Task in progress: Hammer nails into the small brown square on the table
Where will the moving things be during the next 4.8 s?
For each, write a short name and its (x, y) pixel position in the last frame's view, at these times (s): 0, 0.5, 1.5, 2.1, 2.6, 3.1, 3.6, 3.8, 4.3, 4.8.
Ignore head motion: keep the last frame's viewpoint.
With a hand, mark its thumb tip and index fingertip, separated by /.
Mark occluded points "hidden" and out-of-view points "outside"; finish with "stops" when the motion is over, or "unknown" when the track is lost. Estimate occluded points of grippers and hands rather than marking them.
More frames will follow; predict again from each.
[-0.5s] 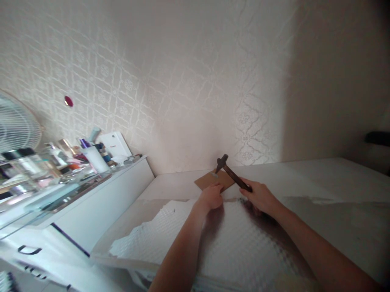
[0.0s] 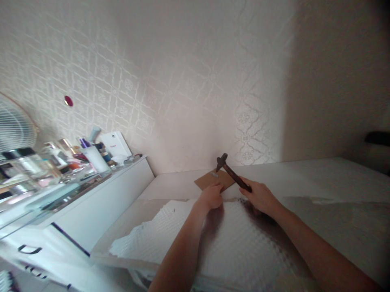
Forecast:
dark claw hammer: (233, 175) (232, 175) (231, 177) (233, 176) (230, 175) (231, 173) (248, 151) (263, 147) (355, 177) (362, 180)
small brown square board: (214, 181) (213, 181) (213, 181) (214, 181) (213, 180) (213, 180) (215, 180) (216, 182) (222, 181) hidden
left hand: (219, 198)/(224, 186) (219, 197)/(225, 186) (219, 197)/(224, 185) (219, 197)/(225, 186) (219, 197)/(224, 185) (219, 197)/(224, 186) (217, 191)/(222, 183) (202, 183)/(202, 179) (213, 186)/(212, 186) unknown
right hand: (242, 189)/(236, 177) (241, 190)/(235, 177) (240, 191)/(233, 177) (241, 189)/(234, 177) (239, 190)/(233, 177) (239, 188)/(234, 175) (255, 169)/(254, 156) (273, 164)/(279, 154) (363, 188)/(378, 195) (369, 190)/(384, 197)

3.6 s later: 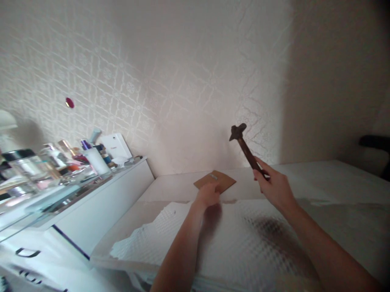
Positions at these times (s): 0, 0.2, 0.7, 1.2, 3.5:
dark claw hammer: (248, 154) (262, 150) (350, 180) (357, 183) (380, 201)
small brown square board: (215, 182) (216, 184) (222, 182) hidden (326, 193)
left hand: (217, 193)/(222, 185) (202, 185)/(202, 181) (213, 188)/(212, 188) unknown
right hand: (254, 172)/(254, 158) (272, 166)/(278, 157) (358, 190)/(372, 197) (364, 192)/(378, 200) (296, 223)/(290, 213)

